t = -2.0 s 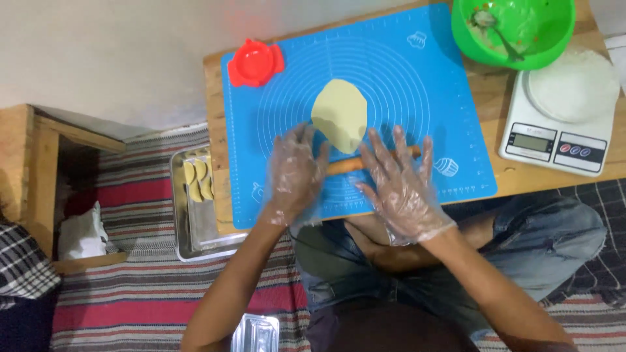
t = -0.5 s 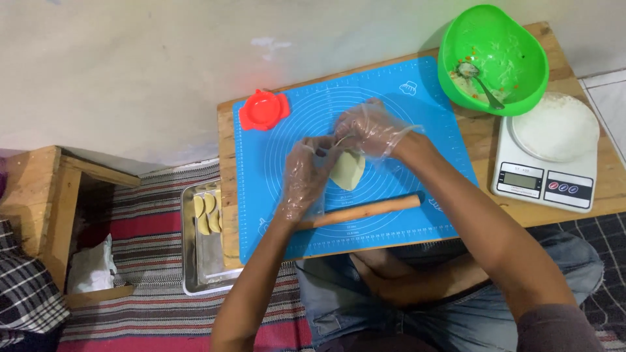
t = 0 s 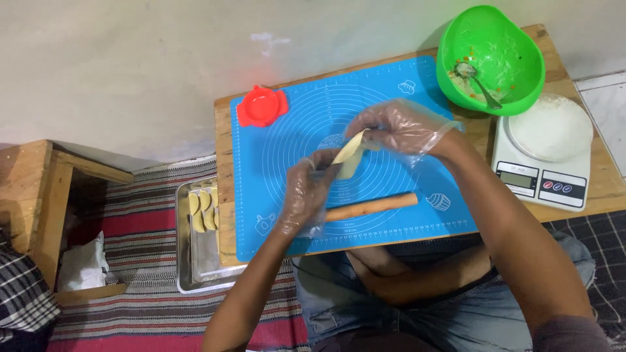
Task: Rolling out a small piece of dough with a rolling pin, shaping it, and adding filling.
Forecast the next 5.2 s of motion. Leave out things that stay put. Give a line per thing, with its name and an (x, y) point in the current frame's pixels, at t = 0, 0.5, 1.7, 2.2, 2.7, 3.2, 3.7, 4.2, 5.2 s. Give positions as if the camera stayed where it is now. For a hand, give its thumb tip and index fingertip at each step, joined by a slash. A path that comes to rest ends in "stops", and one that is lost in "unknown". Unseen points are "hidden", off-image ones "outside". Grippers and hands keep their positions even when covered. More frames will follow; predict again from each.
flat pale yellow dough: (350, 154) (338, 155) (336, 151) (332, 148) (330, 148) (326, 149) (337, 147) stops
wooden rolling pin: (353, 210) (353, 210) (353, 210) (353, 210) (353, 210) (346, 215) (346, 200) (342, 145) (344, 157)
left hand: (341, 165)/(343, 156) (319, 148)/(320, 138) (318, 141)/(318, 136) (310, 143)/(309, 139) (304, 143)/(300, 141) (333, 231)/(325, 208) (319, 209)/(318, 200) (320, 141)/(315, 138) (330, 150)/(315, 124)
right hand: (367, 138)/(356, 135) (354, 138)/(351, 133) (349, 128)/(346, 127) (346, 140)/(333, 123) (334, 148)/(321, 132) (324, 164)/(308, 150) (345, 171)/(338, 153) (354, 148)/(350, 142) (350, 159)/(338, 133)

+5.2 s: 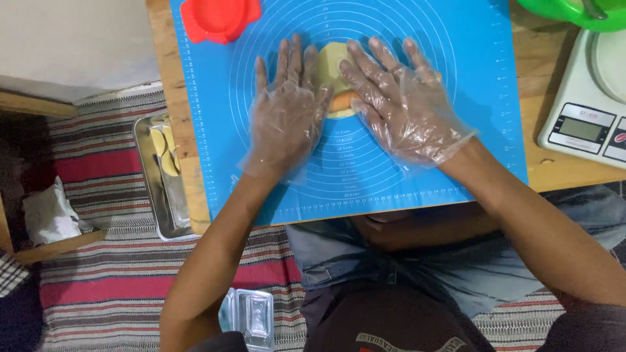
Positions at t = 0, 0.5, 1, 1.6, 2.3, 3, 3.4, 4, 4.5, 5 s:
wooden rolling pin: (349, 99) (355, 115) (356, 129) (344, 83) (354, 147) (340, 95) (345, 96) (340, 68) (338, 41) (338, 45)
left hand: (330, 89)/(309, 48) (337, 120)/(321, 74) (341, 151)/(325, 103) (334, 81)/(307, 43) (330, 166)/(328, 147) (311, 122)/(308, 101) (320, 83)/(306, 56) (328, 25)/outside outside outside
right hand: (359, 104)/(344, 65) (372, 135)/(350, 99) (377, 167)/(358, 127) (359, 70)/(354, 28) (395, 146)/(386, 132) (382, 89)/(386, 96) (379, 97)/(371, 85) (340, 13)/outside outside outside

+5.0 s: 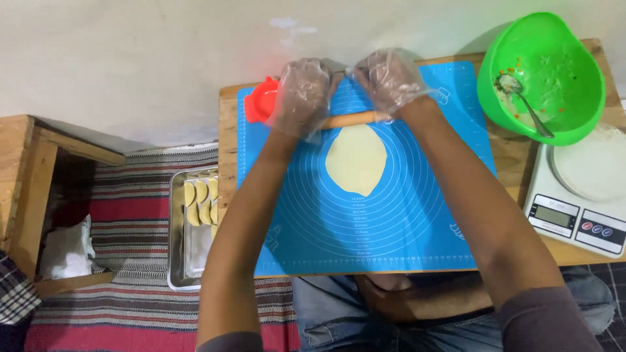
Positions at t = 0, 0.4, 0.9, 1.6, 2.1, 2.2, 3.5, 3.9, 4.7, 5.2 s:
flat pale yellow dough: (356, 159) (356, 159) (356, 159) (356, 159) (356, 159) (356, 159) (356, 159) (356, 159) (370, 156) (375, 158)
wooden rolling pin: (350, 119) (349, 136) (351, 158) (357, 174) (358, 184) (359, 185) (357, 177) (339, 222) (337, 229) (338, 230)
left hand: (337, 75)/(327, 77) (338, 114)/(333, 95) (342, 122)/(328, 87) (350, 155)/(330, 118) (346, 175)/(332, 137) (346, 178)/(332, 139) (342, 197)/(335, 174) (332, 165)/(318, 152) (334, 135)/(330, 134) (344, 139)/(342, 135)
right hand: (357, 71)/(362, 71) (356, 111)/(362, 85) (353, 131)/(358, 93) (351, 158)/(361, 116) (351, 181)/(361, 139) (352, 187)/(362, 142) (381, 175)/(374, 165) (363, 222)/(351, 215) (347, 245)/(346, 209) (356, 227)/(356, 197)

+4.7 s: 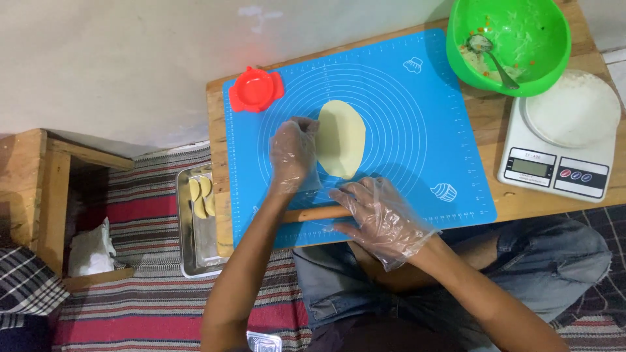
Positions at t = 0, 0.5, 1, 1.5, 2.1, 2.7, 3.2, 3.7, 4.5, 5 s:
flat pale yellow dough: (340, 138) (342, 138) (345, 158) (348, 150) (340, 158) (340, 152) (337, 153) (338, 151) (339, 150) (337, 144)
left hand: (315, 125)/(313, 124) (324, 127)/(323, 124) (343, 141)/(331, 131) (342, 161)/(340, 151) (322, 144)/(325, 136) (323, 136)/(326, 126) (322, 139)/(327, 125) (323, 129)/(327, 123) (318, 130)/(319, 125) (315, 146)/(316, 135)
right hand: (334, 226)/(330, 192) (338, 207)/(336, 179) (351, 131)/(345, 126) (382, 126)/(371, 130) (374, 136)/(364, 132) (370, 136)/(361, 121) (354, 129)/(353, 124) (348, 133)/(348, 123) (348, 130)/(342, 120) (356, 170)/(343, 153)

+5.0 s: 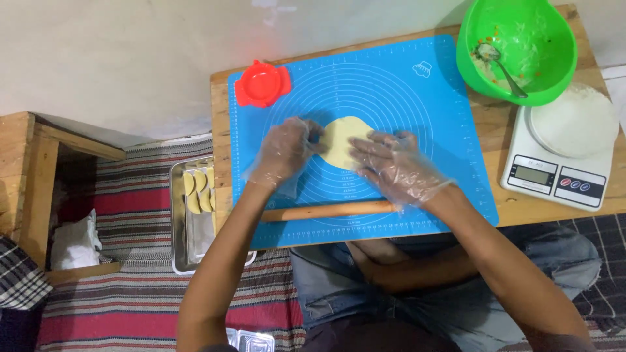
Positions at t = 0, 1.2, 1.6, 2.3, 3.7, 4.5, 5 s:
wooden rolling pin: (331, 210) (359, 156) (355, 157) (347, 170) (359, 134) (361, 134) (366, 117)
left hand: (322, 144)/(324, 133) (349, 96)/(340, 82) (351, 106)/(331, 76) (344, 136)/(329, 100) (363, 89)/(344, 59) (360, 97)/(342, 69) (365, 72)/(355, 62)
right hand: (363, 170)/(350, 152) (377, 162)/(380, 153) (360, 174)/(362, 132) (349, 209)/(355, 159) (365, 111)/(379, 73) (367, 109)/(378, 71) (374, 81)/(382, 55)

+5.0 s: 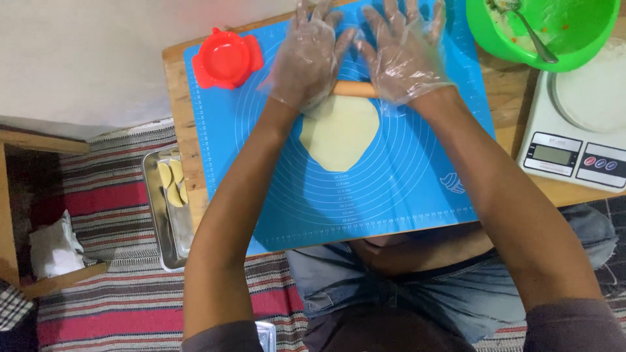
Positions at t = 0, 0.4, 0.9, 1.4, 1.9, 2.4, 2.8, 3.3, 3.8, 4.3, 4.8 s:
wooden rolling pin: (354, 89) (354, 88) (342, 110) (355, 93) (342, 73) (332, 135) (334, 140) (333, 146) (326, 158) (332, 177) (331, 167)
left hand: (350, 33)/(337, 18) (345, 28)/(336, 26) (328, 53)/(317, 42) (329, 24)/(321, 33) (314, 19)/(312, 19) (319, 40)/(309, 34) (339, 62)/(316, 33) (339, 79)/(311, 43) (330, 101)/(309, 60) (313, 136)/(296, 96) (314, 190)/(306, 166)
right hand: (362, 42)/(371, 6) (368, 41)/(366, 24) (347, 105)/(347, 60) (374, 70)/(382, 59) (375, 96)/(367, 87) (346, 137)/(345, 110) (337, 143)/(343, 96) (329, 169)/(332, 114) (314, 201)/(323, 137) (318, 217)/(312, 169) (364, 154)/(348, 146)

